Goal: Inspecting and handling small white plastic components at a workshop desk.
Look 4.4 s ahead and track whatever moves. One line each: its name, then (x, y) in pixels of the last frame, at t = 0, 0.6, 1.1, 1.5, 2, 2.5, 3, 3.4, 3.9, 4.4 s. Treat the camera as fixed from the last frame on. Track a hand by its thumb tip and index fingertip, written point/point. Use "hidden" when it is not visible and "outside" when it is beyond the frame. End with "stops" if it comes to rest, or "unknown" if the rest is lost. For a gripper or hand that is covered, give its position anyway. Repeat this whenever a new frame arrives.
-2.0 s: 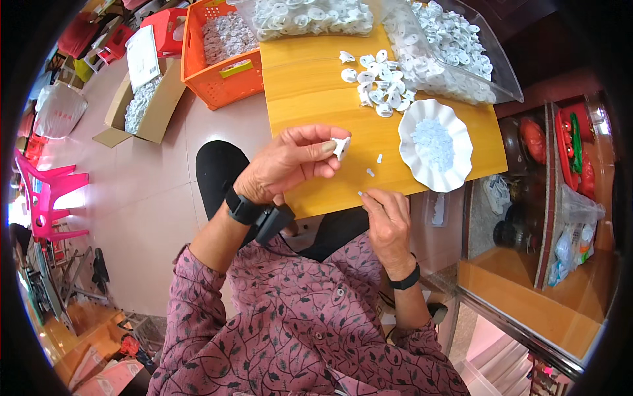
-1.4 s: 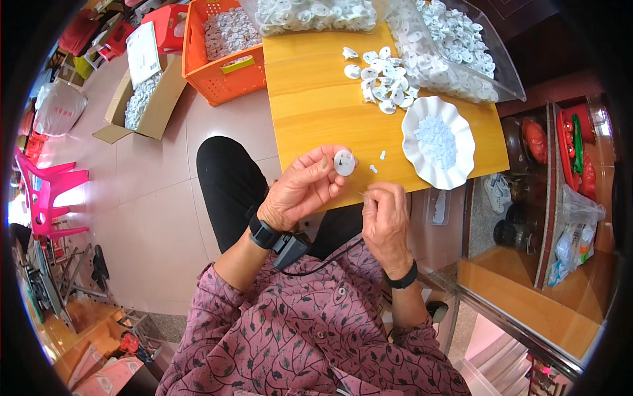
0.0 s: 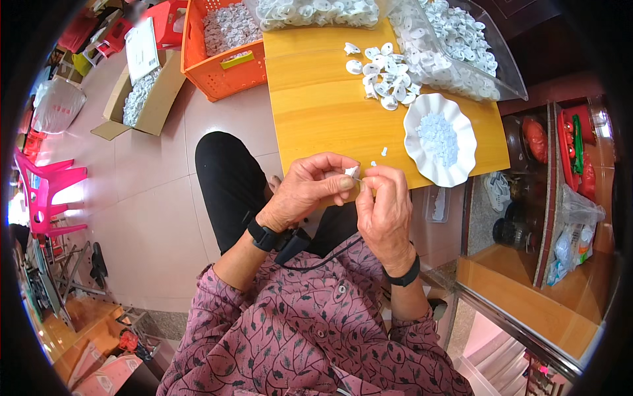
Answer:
left hand: (347, 179)/(355, 166) (332, 163)/(351, 168) (330, 160)/(351, 168) (332, 165)/(352, 165) (340, 173)/(352, 167) (338, 164)/(351, 167) (340, 168)/(351, 169) (341, 167)/(349, 168) (336, 164)/(346, 170) (338, 150)/(347, 160)

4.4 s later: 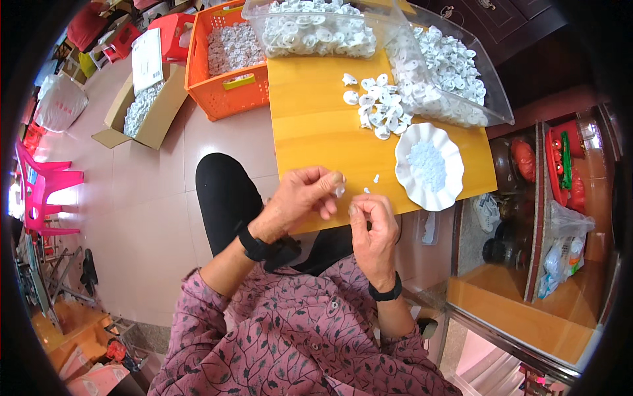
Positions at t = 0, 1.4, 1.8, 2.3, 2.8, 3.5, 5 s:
white round plastic component: (365, 121) (359, 145) (361, 148) (352, 167) (347, 168) (348, 168) (348, 180)
tiny white plastic pin: (366, 190) (365, 195) (362, 202) hidden hidden hidden (355, 192)
left hand: (334, 175)/(342, 184) (350, 146)/(350, 137) (361, 154)/(360, 144) (353, 164)/(352, 159) (335, 179)/(335, 167) (352, 199)/(351, 205) (345, 186)/(340, 170)
right hand: (356, 207)/(359, 206) (373, 211)/(373, 198) (368, 216)/(367, 205) (372, 222)/(370, 205) (370, 215)/(375, 213) (359, 209)/(361, 201) (362, 191)/(358, 185)

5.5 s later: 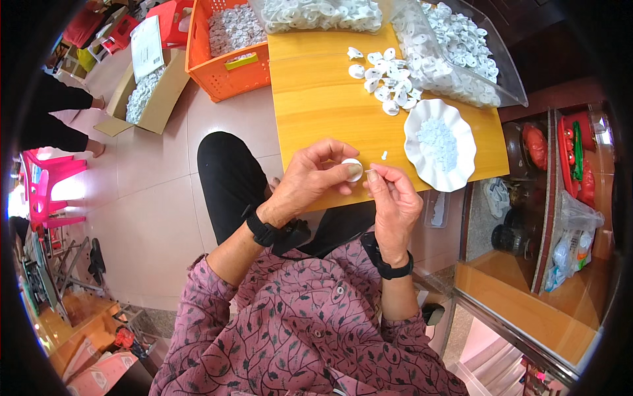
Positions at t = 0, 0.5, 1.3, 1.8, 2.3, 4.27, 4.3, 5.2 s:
left hand: (352, 168)/(355, 161) (346, 173)/(356, 154) (343, 179)/(349, 164) (345, 188)/(348, 163) (349, 193)/(348, 166) stops
right hand: (373, 176)/(373, 168) (373, 177)/(374, 168) (367, 182)/(368, 178) (364, 183)/(365, 178) (366, 183)/(367, 179) (361, 184)/(362, 180) stops

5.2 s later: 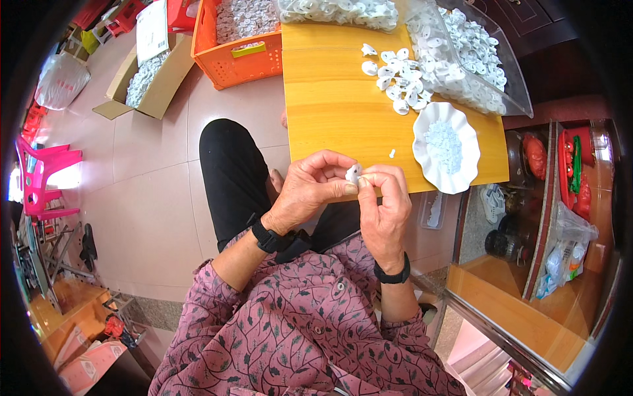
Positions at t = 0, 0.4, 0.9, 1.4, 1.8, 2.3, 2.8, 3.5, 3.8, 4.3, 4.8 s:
white round plastic component: (384, 83) (384, 83) (384, 83) (384, 83) (384, 83) (380, 86) (363, 113) (373, 134) (374, 134) (369, 162) (370, 173)
tiny white plastic pin: (392, 153) (392, 153) (392, 153) (392, 153) (392, 153) (383, 175) (383, 187) (384, 183) (385, 181) (385, 177) (382, 176)
left hand: (352, 188)/(354, 164) (350, 184)/(350, 160) (352, 183)/(355, 161) outside (364, 72)/(358, 73) (376, 81)/(377, 76) (362, 113)/(357, 108) (355, 124)/(361, 112) (371, 137)/(374, 125) (369, 163)/(370, 157) (363, 179)/(373, 162)
right hand: (365, 182)/(368, 179) (364, 179)/(367, 178) (366, 184)/(370, 183) (384, 188)/(387, 185) (382, 178)/(395, 157) (372, 207)/(384, 181) (385, 200)/(384, 193) (384, 194)/(388, 192) (386, 193)/(389, 192) (385, 181)/(389, 180) (385, 180)/(387, 177)

